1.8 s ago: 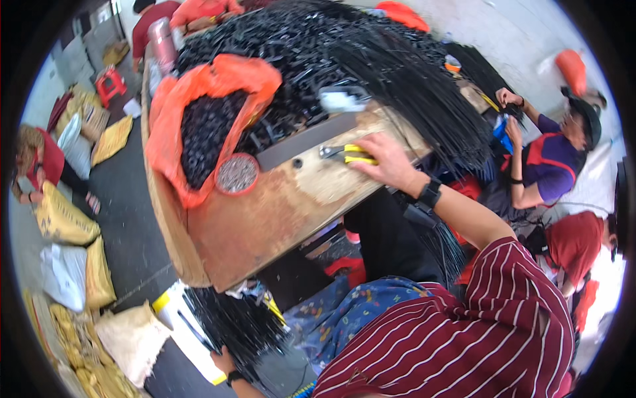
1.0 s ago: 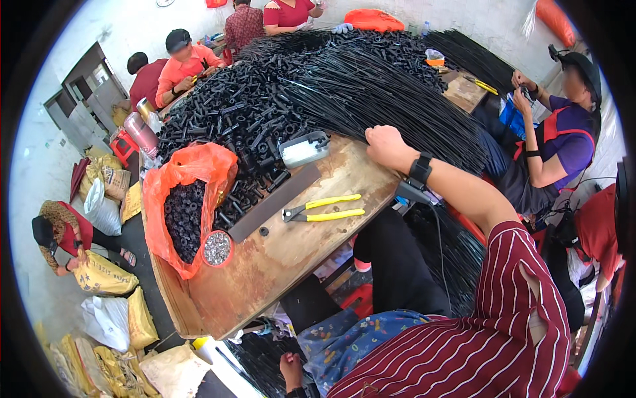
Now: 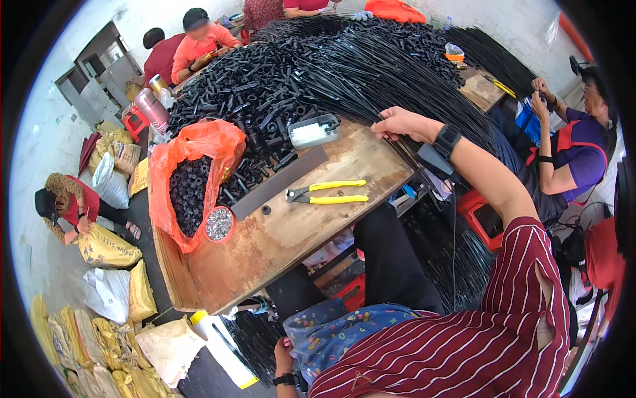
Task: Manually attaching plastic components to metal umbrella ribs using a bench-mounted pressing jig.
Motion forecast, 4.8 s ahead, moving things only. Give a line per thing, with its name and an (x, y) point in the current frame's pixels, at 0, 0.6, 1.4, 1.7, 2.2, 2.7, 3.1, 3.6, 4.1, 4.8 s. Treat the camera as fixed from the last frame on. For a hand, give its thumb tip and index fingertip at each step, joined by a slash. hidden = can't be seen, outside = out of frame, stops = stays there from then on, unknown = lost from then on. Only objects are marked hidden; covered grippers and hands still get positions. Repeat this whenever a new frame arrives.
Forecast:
bunch of black umbrella ribs: (366, 111) (365, 90) (382, 55) (372, 82) (325, 82) (246, 128) (251, 135) (243, 135) (250, 126) (256, 128)
left hand: (291, 343)/(289, 338) (293, 343)/(290, 338) (282, 337)/(281, 331) (278, 302)/(276, 297) (303, 84)/(303, 92) (242, 95)/(250, 100) (240, 105)/(252, 101) (230, 108)/(240, 108) (258, 98)/(253, 107) (281, 101)/(264, 111)
right hand: (368, 125)/(377, 130) (373, 94)/(372, 107) (373, 47)/(374, 62) (365, 97)/(367, 109) (338, 107)/(335, 125) (338, 98)/(333, 108) (356, 90)/(349, 95) (341, 103)/(332, 109) (317, 140)/(308, 148) (318, 146)/(303, 156)

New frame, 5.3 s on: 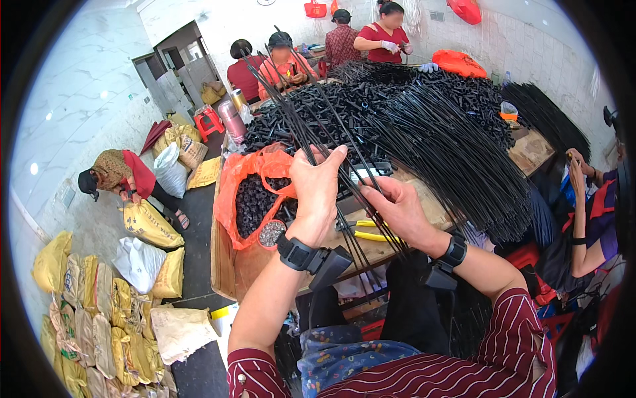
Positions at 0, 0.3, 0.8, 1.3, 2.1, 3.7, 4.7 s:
bunch of black umbrella ribs: (321, 164) (322, 164) (317, 160) (300, 168) (313, 192) (291, 218) (353, 260)
single black umbrella rib: hidden (372, 186) (379, 176) (406, 108) hidden hidden hidden
left hand: (342, 148)/(331, 151) (339, 151)/(333, 153) (334, 154)/(333, 149) (309, 145)/(315, 136) (311, 159)/(335, 156) (293, 192)/(313, 178) (363, 286)/(370, 282)
right hand: (365, 189)/(359, 191) (366, 185)/(360, 191) (374, 176)/(369, 187) (402, 108)/(395, 113) (428, 179)/(432, 170) (384, 235)/(380, 211) (339, 191)/(323, 184)

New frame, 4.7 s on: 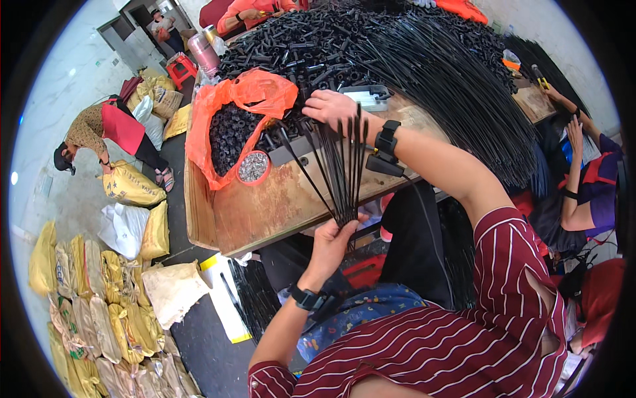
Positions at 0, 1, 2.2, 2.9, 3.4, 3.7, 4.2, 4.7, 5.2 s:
bunch of black umbrella ribs: (343, 194) (333, 188) (340, 183) (340, 186) (338, 185) (339, 182) (338, 181) (325, 167) (328, 171)
black umbrella rib with hinged stretcher: hidden hidden hidden (327, 169) (326, 163) (328, 159) (345, 162) (494, 137) hidden
left hand: (355, 223)/(363, 218) (353, 227)/(330, 183) (350, 216)/(328, 180) (346, 220)/(326, 180) (351, 219)/(323, 178) (345, 223)/(337, 179) (357, 226)/(337, 177) (359, 223)/(341, 181) (355, 223)/(331, 171)
right hand: (323, 118)/(304, 110) (321, 157)/(324, 159) (326, 150)/(324, 149) (325, 131)/(328, 129) (320, 132)/(314, 139) (323, 127)/(316, 134) (340, 110)/(335, 119) (475, 63)/(468, 62) (563, 74)/(554, 73)

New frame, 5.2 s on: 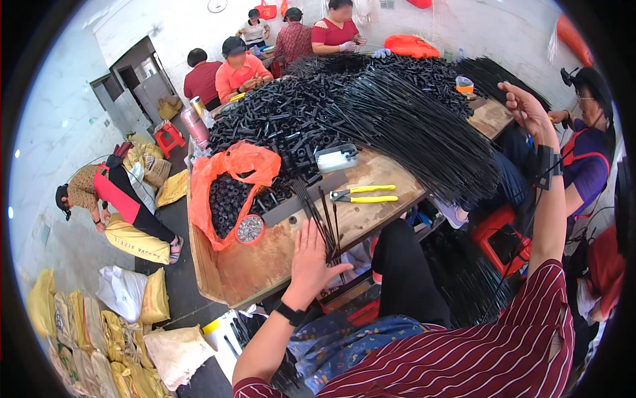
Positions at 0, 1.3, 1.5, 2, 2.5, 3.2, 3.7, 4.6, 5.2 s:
black umbrella rib with hinged stretcher: hidden (188, 316) (161, 292) (220, 293) (225, 301) (219, 305) (225, 309) (234, 304) (241, 310)
left hand: (347, 266)/(320, 223) (203, 285)/(234, 278) (193, 263)/(231, 283) (230, 289)/(241, 283) (224, 284)/(239, 267) (218, 283)/(227, 267) (225, 287)/(231, 273) (230, 291)/(237, 279) (235, 291)/(241, 277)
right hand: (506, 82)/(499, 85) (170, 234)/(167, 229) (181, 234)/(155, 199) (249, 261)/(246, 257) (253, 246)/(245, 238) (264, 278)/(260, 271) (265, 269)/(256, 257) (263, 267)/(258, 262) (270, 302)/(266, 300)

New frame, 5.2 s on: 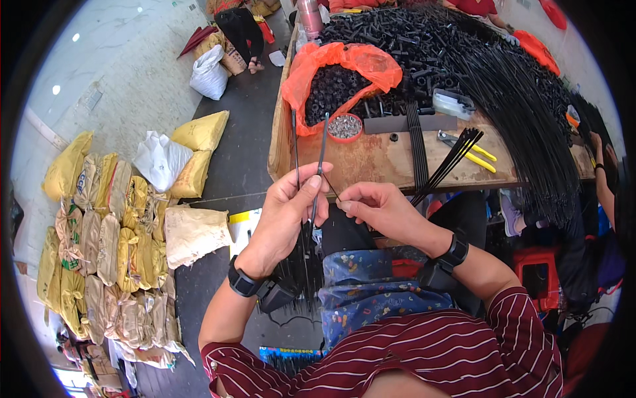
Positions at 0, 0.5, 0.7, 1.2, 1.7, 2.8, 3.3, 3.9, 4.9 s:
black umbrella rib with hinged stretcher: (311, 204) (307, 202) (315, 191) (328, 217) (331, 214) (320, 210) (326, 224) (335, 224) (334, 235)
left hand: (318, 179)/(329, 168) (312, 177)/(323, 166) (314, 176)/(324, 165) (337, 200)/(347, 193) (344, 196)/(349, 197) (327, 197)/(330, 190) (336, 213)/(335, 196) (340, 224)/(344, 214) (338, 230)/(349, 222)
right hand: (346, 208)/(340, 204) (349, 218)/(340, 213) (352, 222)/(345, 218) (355, 230)/(349, 228) (357, 230)/(358, 232) (351, 239)/(347, 237) (352, 223)/(341, 215) (357, 200)/(346, 194) (358, 192)/(352, 195)

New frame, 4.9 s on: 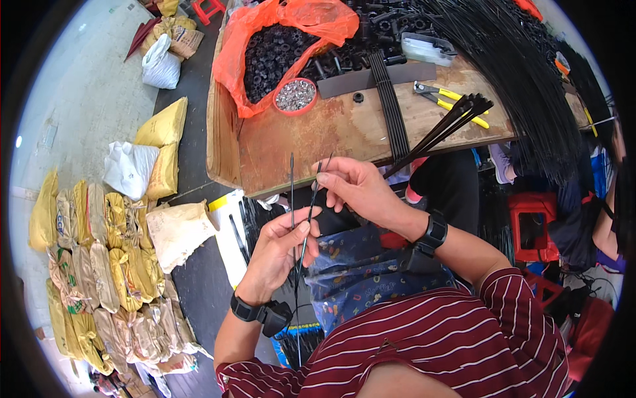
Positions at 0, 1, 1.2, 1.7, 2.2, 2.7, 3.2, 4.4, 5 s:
black umbrella rib with hinged stretcher: (303, 231) (312, 227) (309, 223) (309, 221) (310, 216) (298, 207) (313, 163) stops
left hand: (307, 224)/(320, 210) (315, 222)/(327, 210) (313, 221)/(324, 209) (315, 219)/(318, 205) (312, 217)/(315, 208) (304, 191)/(311, 190) (318, 149)/(324, 150) (312, 152)/(321, 156) (311, 150)/(320, 153)
right hand: (322, 175)/(317, 178) (327, 174)/(325, 178) (328, 174)/(318, 168) (326, 189)/(317, 184) (329, 176)/(321, 161) (390, 239)/(383, 235) (425, 121)/(425, 123) (485, 76)/(486, 69) (488, 45)/(487, 37)

